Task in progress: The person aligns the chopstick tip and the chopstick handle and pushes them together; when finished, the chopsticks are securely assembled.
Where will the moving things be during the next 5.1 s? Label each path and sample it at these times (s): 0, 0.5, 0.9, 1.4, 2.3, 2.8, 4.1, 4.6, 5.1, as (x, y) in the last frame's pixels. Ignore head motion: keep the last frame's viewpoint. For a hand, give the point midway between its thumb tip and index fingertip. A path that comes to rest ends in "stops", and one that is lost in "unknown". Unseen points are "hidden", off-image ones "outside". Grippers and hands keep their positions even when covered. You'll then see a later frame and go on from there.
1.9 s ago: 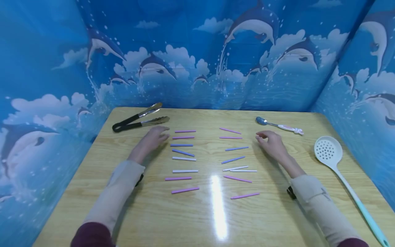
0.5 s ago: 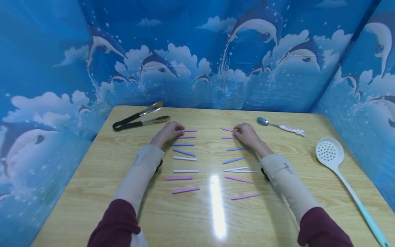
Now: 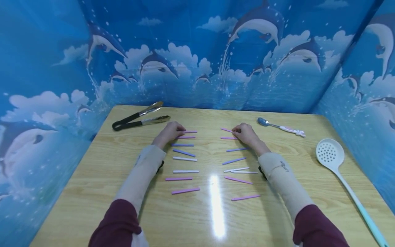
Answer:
pink chopstick handle: (187, 132) (188, 132) (192, 130) (197, 130) (198, 131) (198, 134) (199, 129) (197, 132) (197, 134)
pink chopstick tip: (231, 131) (230, 132) (226, 131) (218, 131) (216, 132) (216, 134) (218, 130) (217, 133) (217, 134)
left hand: (184, 132) (185, 132) (189, 130) (194, 130) (196, 132) (196, 134) (196, 129) (194, 132) (194, 133)
right hand: (232, 132) (232, 133) (228, 132) (220, 133) (218, 133) (218, 135) (220, 130) (218, 133) (218, 134)

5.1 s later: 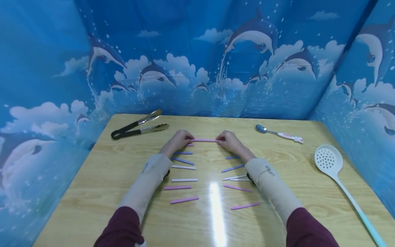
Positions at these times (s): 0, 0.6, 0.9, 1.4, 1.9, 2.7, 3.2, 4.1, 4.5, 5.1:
pink chopstick tip: (226, 145) (226, 145) (226, 145) (226, 145) (226, 145) (231, 147) (230, 147) (218, 146) stops
left hand: (193, 140) (193, 140) (194, 140) (188, 139) (181, 141) (181, 146) (182, 145) (192, 143) stops
right hand: (216, 141) (216, 141) (216, 141) (222, 140) (230, 142) (230, 146) (229, 146) (217, 145) stops

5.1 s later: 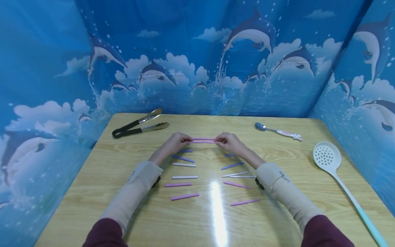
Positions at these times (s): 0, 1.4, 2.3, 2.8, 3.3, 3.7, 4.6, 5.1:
left hand: (192, 143) (192, 142) (192, 139) (190, 141) (192, 142) (192, 143) (187, 142) (182, 145)
right hand: (215, 143) (211, 143) (216, 139) (217, 143) (218, 143) (217, 143) (223, 142) (230, 148)

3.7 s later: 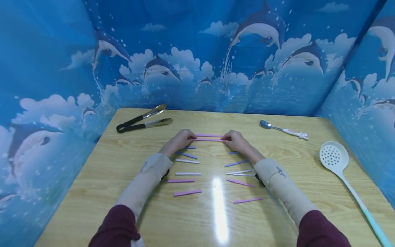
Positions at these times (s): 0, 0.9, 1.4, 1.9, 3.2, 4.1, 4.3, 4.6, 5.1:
blue chopstick handle: (189, 148) (189, 148) (189, 148) (189, 148) (191, 147) (199, 148) stops
blue chopstick tip: (235, 153) (235, 153) (235, 153) (235, 153) (232, 151) (215, 149) stops
left hand: (196, 140) (190, 139) (186, 142) (185, 146) (189, 147) (198, 149) stops
right hand: (221, 140) (227, 139) (234, 145) (235, 151) (231, 151) (216, 149) stops

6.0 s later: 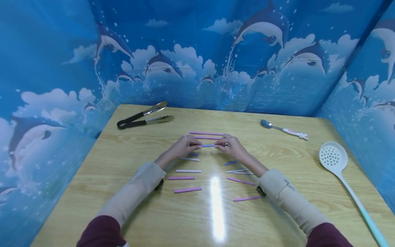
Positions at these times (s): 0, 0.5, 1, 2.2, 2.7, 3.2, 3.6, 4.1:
left hand: (201, 146) (203, 144) (197, 143) (194, 142) (194, 143) (191, 141) (186, 143) (186, 150)
right hand: (214, 147) (216, 145) (222, 144) (223, 144) (222, 144) (225, 143) (228, 146) (230, 158)

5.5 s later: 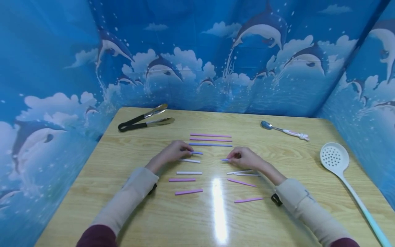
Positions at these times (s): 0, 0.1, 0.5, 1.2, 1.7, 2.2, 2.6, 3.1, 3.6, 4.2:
blue chopstick handle: (193, 152) (196, 153) (201, 157) (202, 157) (202, 157) (202, 155) (202, 155) (203, 156) (203, 155) (202, 152)
blue chopstick tip: (229, 160) (227, 159) (221, 158) (218, 159) (218, 158) (217, 156) (216, 156) (216, 157) (217, 157) (220, 153)
left hand: (192, 153) (194, 154) (200, 157) (201, 158) (202, 157) (202, 156) (201, 155) (201, 156) (201, 156) (200, 152)
right hand: (228, 161) (227, 160) (222, 160) (219, 160) (219, 159) (218, 157) (217, 157) (217, 158) (217, 157) (223, 154)

